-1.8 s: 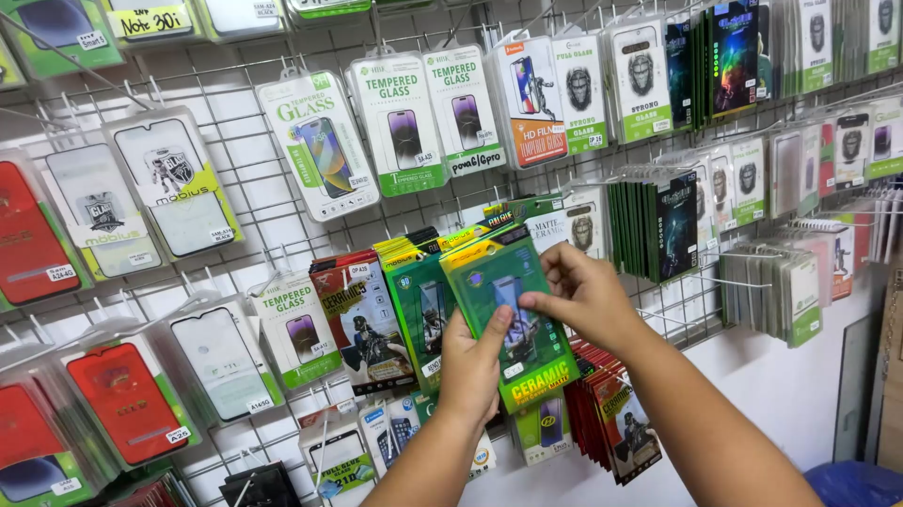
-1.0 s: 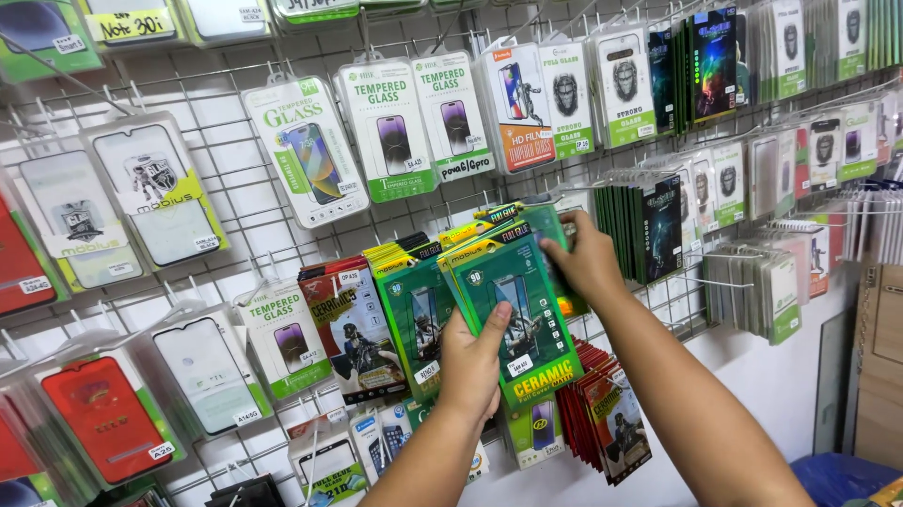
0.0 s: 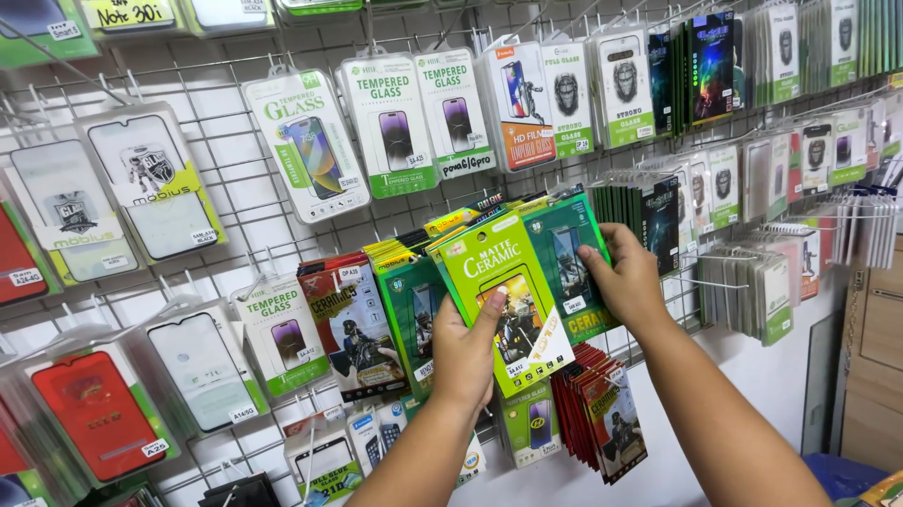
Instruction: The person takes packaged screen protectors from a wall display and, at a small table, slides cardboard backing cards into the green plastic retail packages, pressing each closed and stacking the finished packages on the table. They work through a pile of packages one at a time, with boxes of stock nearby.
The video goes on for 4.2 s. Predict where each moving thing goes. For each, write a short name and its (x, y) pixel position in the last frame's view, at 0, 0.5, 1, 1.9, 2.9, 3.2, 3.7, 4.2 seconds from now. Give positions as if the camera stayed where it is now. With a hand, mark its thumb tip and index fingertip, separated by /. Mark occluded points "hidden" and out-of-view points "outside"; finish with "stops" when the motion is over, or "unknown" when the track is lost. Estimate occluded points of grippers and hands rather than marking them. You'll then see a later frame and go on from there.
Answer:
green ceramic screen protector package: (571, 268) (543, 247) hidden hidden hidden hidden hidden hidden
lime matte ceramic package: (505, 303) (505, 302) (582, 247) (552, 251) (538, 214) (538, 214) (538, 214) hidden
green ceramic screen protector package: hidden hidden (498, 305) (508, 316) (523, 294) (522, 297) (584, 256) (557, 257)
left hand: (498, 295)/(496, 281) (502, 295)/(500, 281) (487, 294)/(488, 277) (499, 298)/(502, 281) (495, 301)/(500, 284) (492, 304)/(500, 290) (477, 302)/(483, 284) (480, 304)/(486, 288)
right hand: (582, 248)/(593, 232) (573, 254)/(578, 256) (594, 245)/(615, 195) (556, 257)/(559, 217) (553, 275)/(556, 270) (556, 275)/(554, 278) (615, 236)/(617, 234) (582, 243)/(588, 245)

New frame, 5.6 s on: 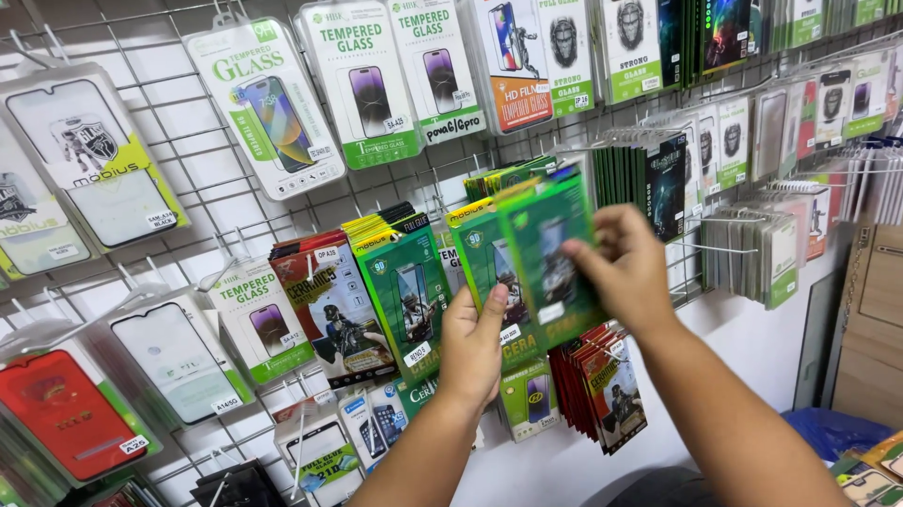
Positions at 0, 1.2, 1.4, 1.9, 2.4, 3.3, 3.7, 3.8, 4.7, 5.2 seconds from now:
green ceramic screen protector package: (553, 261) (572, 233) (545, 184) hidden hidden hidden hidden hidden hidden hidden
green ceramic package with yellow header: (491, 282) (520, 276) (528, 278) (571, 243) (572, 237) (536, 216) (536, 216) (536, 216) hidden hidden
left hand: (501, 288)/(512, 278) (509, 280)/(520, 271) (516, 281)/(526, 275) (578, 274)/(515, 206) (601, 275)/(532, 200) (641, 350)/(565, 257) outside/(705, 442) outside/(725, 476) outside outside
right hand: (569, 244)/(588, 226) (566, 212)/(580, 184) (586, 191)/(580, 168) (582, 198)/(592, 147) (588, 191)/(594, 149) (569, 211)/(569, 188) (708, 445)/(699, 426) (746, 499)/(739, 477) outside outside

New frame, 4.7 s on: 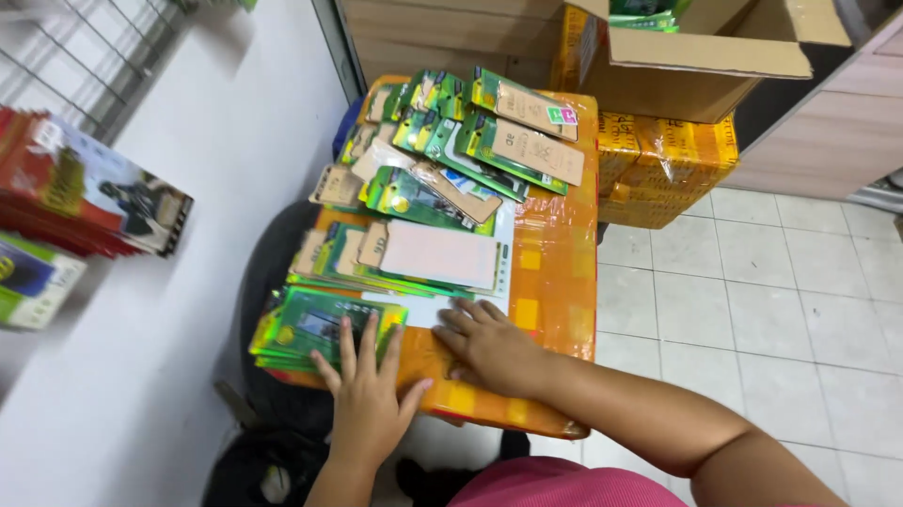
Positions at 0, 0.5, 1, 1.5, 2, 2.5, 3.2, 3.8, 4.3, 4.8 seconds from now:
shiny green retail package: (491, 145) (491, 145) (491, 145) (491, 145) (491, 145) (537, 93) (508, 204) (486, 184) (519, 179) (524, 183)
tan 9D screen protector card with stickers: (538, 151) (538, 151) (538, 151) (538, 151) (538, 151) (529, 114) (501, 211) (544, 140) (548, 90) (549, 107)
left hand: (428, 380)/(397, 329) (447, 364)/(425, 325) (495, 332)/(474, 302) (520, 336)/(498, 299) (483, 326)/(478, 305) (528, 304)/(498, 273) (499, 235)/(443, 238) (501, 224)/(421, 206) (518, 240)/(460, 201) (519, 237)/(464, 204)
right hand: (456, 378)/(438, 329) (449, 361)/(430, 325) (507, 321)/(498, 310) (516, 210)/(501, 157) (521, 193)/(500, 152) (555, 157)/(528, 131) (560, 242)/(514, 215) (556, 163)/(539, 152) (528, 142)/(524, 123) (554, 126)/(548, 87)

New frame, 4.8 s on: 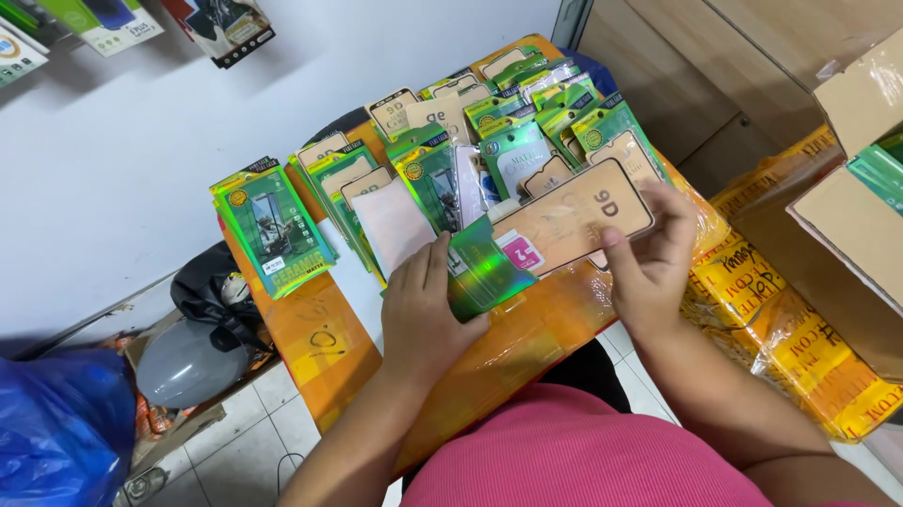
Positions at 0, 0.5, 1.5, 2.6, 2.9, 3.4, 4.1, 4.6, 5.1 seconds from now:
shiny green retail package: (480, 270) (480, 267) (462, 269) (331, 329) stops
tan 9D screen protector card with stickers: (576, 218) (523, 246) hidden hidden hidden hidden hidden hidden hidden
green and white matte ceramic package: (519, 158) (519, 158) (519, 158) (518, 143) (477, 215) (454, 238) (455, 276) (479, 272) (487, 274)
tan 9D screen protector card: (550, 176) (550, 176) (550, 176) (536, 155) (537, 202) (541, 332) (616, 201) (542, 244) hidden
left hand: (481, 310)/(445, 237) (484, 309)/(450, 237) (477, 314)/(454, 240) (356, 315)/(303, 293) (476, 277)/(429, 210) (473, 273)/(422, 186) (478, 303)/(466, 226) (493, 303)/(473, 222) (503, 312)/(478, 226)
right hand: (602, 240)/(636, 194) (530, 283)/(527, 254) (512, 294)/(522, 250) (553, 215)/(557, 162) (556, 264)/(528, 220) (575, 317)/(566, 296) (659, 199)/(698, 174) (599, 257)/(612, 236) (561, 288)/(530, 265)

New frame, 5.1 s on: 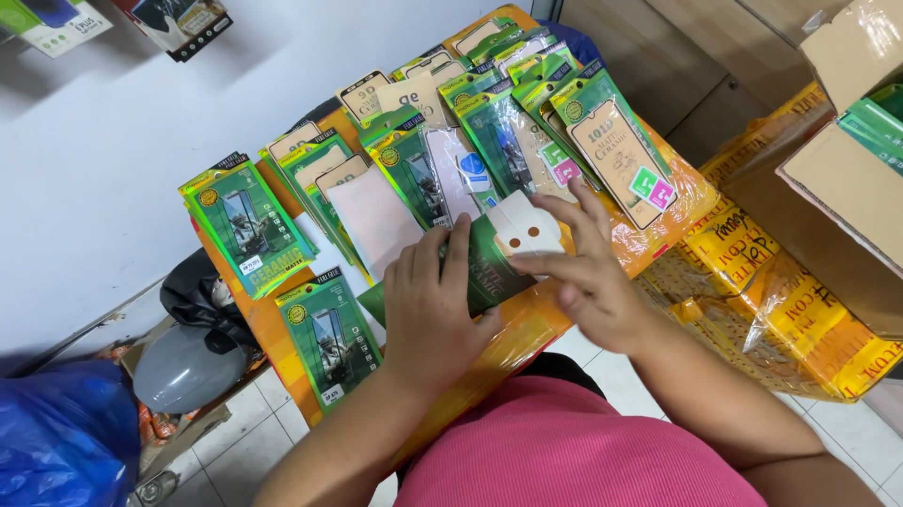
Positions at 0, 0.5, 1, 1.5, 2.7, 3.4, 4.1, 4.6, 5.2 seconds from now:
green and white matte ceramic package: (473, 268) (471, 283) (472, 286) (349, 337) (335, 323) stops
shiny green retail package: (498, 141) (498, 141) (498, 141) (498, 141) (447, 201) (474, 239) (472, 264) (477, 258) (510, 263)
black-edged 9D screen protector card: (546, 155) (546, 155) (546, 155) (546, 155) (475, 202) (520, 338) (564, 206) (524, 231) hidden
left hand: (494, 305)/(462, 218) (484, 314)/(477, 229) (487, 323)/(470, 232) (329, 323)/(254, 287) (502, 261)/(452, 190) (478, 288)/(429, 206) (481, 305)/(437, 232) (484, 304)/(434, 229) (525, 309)/(487, 228)
right hand: (550, 277)/(518, 255) (529, 277)/(531, 232) (515, 290)/(522, 236) (411, 374)/(364, 341) (540, 256)/(524, 224) (537, 312)/(543, 289) (552, 242)/(681, 176) (577, 255)/(586, 219) (599, 249)/(598, 236)

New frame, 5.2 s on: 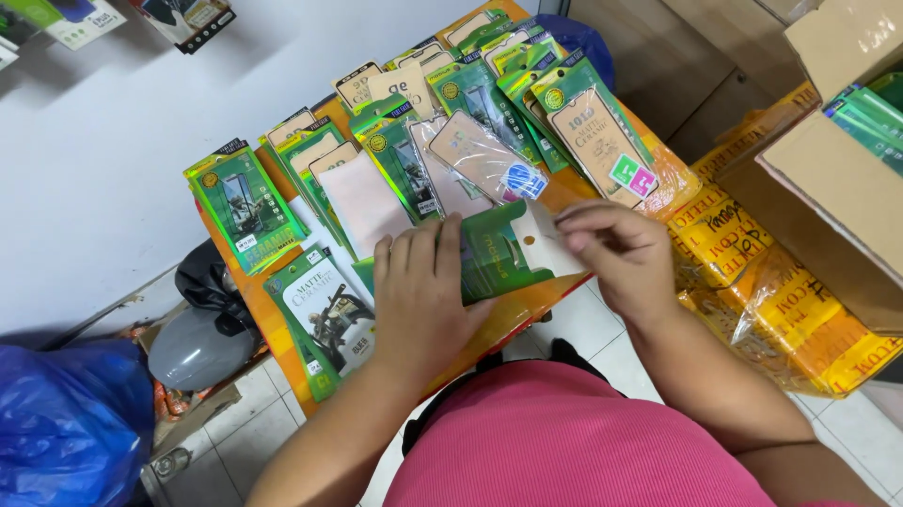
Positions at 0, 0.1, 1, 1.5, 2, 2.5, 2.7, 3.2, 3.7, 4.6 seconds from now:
shiny green retail package: (480, 253) (493, 258) (504, 273) (478, 283) (326, 324) (333, 325) (329, 333) stops
shiny green retail package: (571, 89) (571, 89) (571, 89) (571, 89) (571, 89) (571, 89) (571, 89) (587, 93) (588, 210) (668, 245)
tan 101D screen protector card: (602, 146) (602, 146) (602, 146) (602, 146) (602, 146) (602, 146) (602, 146) (624, 140) (679, 227) (818, 106)
left hand: (495, 298)/(454, 219) (502, 298)/(467, 217) (526, 314)/(488, 241) (507, 327)/(449, 248) (318, 305)/(298, 304) (317, 303)/(267, 320) (415, 269)/(382, 275) (544, 253)/(516, 252) (601, 238)/(539, 180) (628, 295)/(640, 215)
right hand: (571, 242)/(570, 229) (550, 273)/(554, 242) (536, 258)/(517, 235) (519, 237)/(474, 229) (400, 366)/(350, 326) (560, 196)/(609, 95) (584, 220)/(625, 127) (604, 211)/(624, 136) (667, 312)/(624, 235) (744, 155)/(761, 125)

